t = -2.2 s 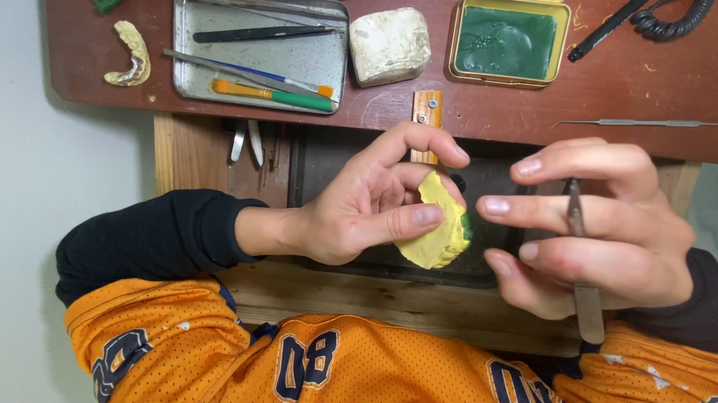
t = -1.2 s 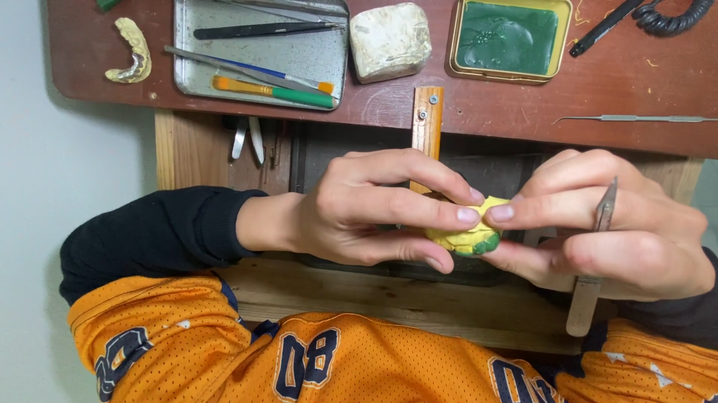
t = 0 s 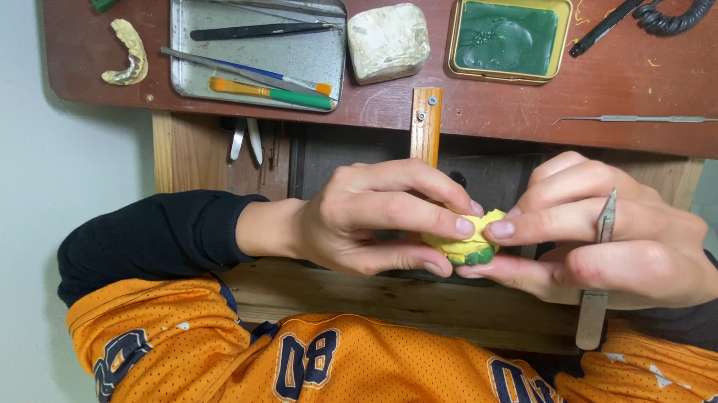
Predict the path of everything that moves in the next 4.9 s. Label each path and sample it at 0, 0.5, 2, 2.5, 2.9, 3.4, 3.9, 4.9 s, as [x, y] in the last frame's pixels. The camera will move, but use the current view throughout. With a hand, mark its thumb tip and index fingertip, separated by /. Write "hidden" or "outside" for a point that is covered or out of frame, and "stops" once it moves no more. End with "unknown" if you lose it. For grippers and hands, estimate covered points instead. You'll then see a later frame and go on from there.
yellow dental cast with green wax teeth: [471, 238] [474, 212] [461, 206] [461, 204] [461, 204] [462, 205] stops
metal wax carving knife: [598, 269] [615, 309] [581, 314] [582, 313] [583, 313] [581, 316] stops
left hand: [446, 271]/[464, 229] [454, 250]/[460, 215] [455, 250]/[451, 216] [455, 248]/[450, 217] [455, 249]/[451, 218] [456, 250]/[449, 220] [456, 252]/[450, 218] [458, 256]/[451, 220]
right hand: [475, 266]/[573, 271] [576, 283]/[574, 275] [493, 261]/[517, 274] [487, 255]/[512, 272] [487, 253]/[508, 273] [487, 253]/[510, 277] [490, 256]/[512, 276] [498, 260]/[507, 260]

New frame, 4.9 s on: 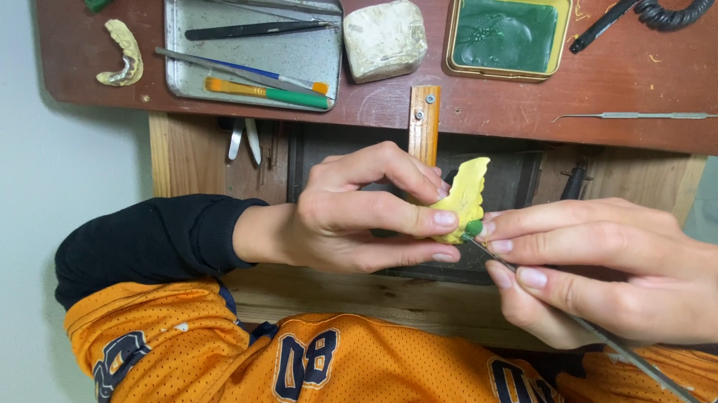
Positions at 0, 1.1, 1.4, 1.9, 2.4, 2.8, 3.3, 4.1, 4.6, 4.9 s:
metal wax carving knife: [581, 320] [588, 313] [593, 286] [598, 250] stops
right hand: [496, 260]/[506, 261] [502, 269]/[524, 278] [510, 269]/[544, 268] [513, 258]/[542, 245] stops

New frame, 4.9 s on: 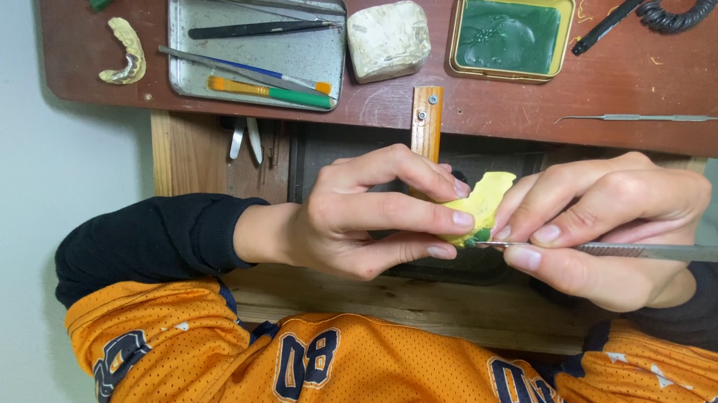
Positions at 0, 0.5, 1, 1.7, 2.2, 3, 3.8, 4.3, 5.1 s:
yellow dental cast with green wax teeth: [479, 210] [480, 210] [479, 212] [478, 219] [464, 207] [443, 214] [437, 216] [436, 215] [442, 217]
metal wax carving knife: [600, 249] [601, 250] [600, 250] [606, 252] [610, 267] [582, 315] [580, 316] [574, 319] [571, 327]
left hand: [451, 253]/[461, 222] [452, 253]/[460, 221] [451, 252]/[461, 224] [447, 252]/[462, 216] [452, 249]/[457, 193] [452, 278]/[449, 213] [454, 266]/[449, 224] [455, 265]/[446, 225] [453, 279]/[447, 220]
right hand: [513, 257]/[543, 246] [513, 257]/[544, 248] [515, 257]/[546, 248] [528, 258]/[562, 245] [529, 259]/[560, 247] [498, 268]/[522, 279] [487, 269]/[519, 279] [484, 268]/[508, 281] [488, 272]/[503, 284]

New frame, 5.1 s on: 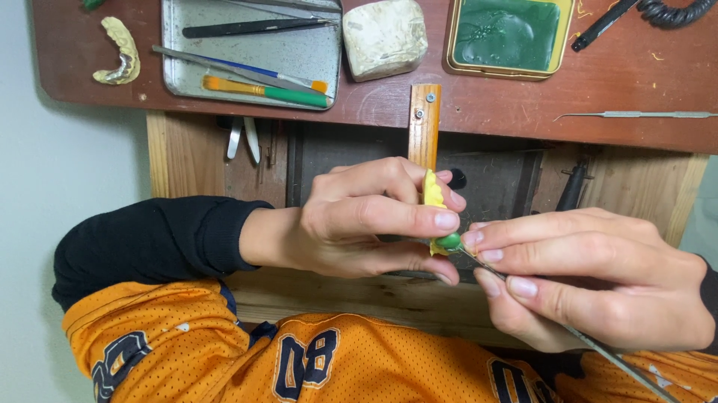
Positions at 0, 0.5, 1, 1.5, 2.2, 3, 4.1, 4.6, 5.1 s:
yellow dental cast with green wax teeth: [439, 217] [443, 218] [447, 225] [446, 228] [447, 228] stops
metal wax carving knife: [570, 328] [570, 334] [574, 338] [581, 337] [584, 336] [590, 333] [595, 292] [597, 288] [599, 277]
left hand: [451, 280]/[443, 221] [451, 286]/[449, 220] [448, 294]/[451, 222] [445, 299]/[450, 227] [446, 299]/[453, 224] [447, 298]/[457, 219] [449, 291]/[459, 221] [448, 291]/[460, 216] [447, 296]/[464, 209]
right hand: [486, 272]/[501, 284] [488, 276]/[496, 263] [488, 277]/[499, 270] [488, 284]/[501, 271] [487, 282]/[504, 278] [493, 280]/[514, 291] [503, 279]/[537, 279] [505, 274]/[543, 273] [506, 272]/[544, 267]

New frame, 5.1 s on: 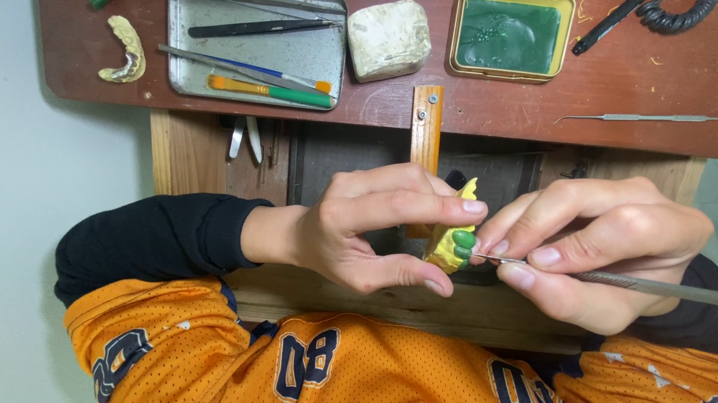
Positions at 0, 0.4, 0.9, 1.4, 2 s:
metal wax carving knife: [600, 276] [598, 276] [594, 314] [592, 312] [597, 299]
right hand: [508, 272]/[546, 267] [510, 272]/[547, 267] [505, 275]/[537, 287] [497, 274]/[530, 285] [504, 274]/[541, 276]

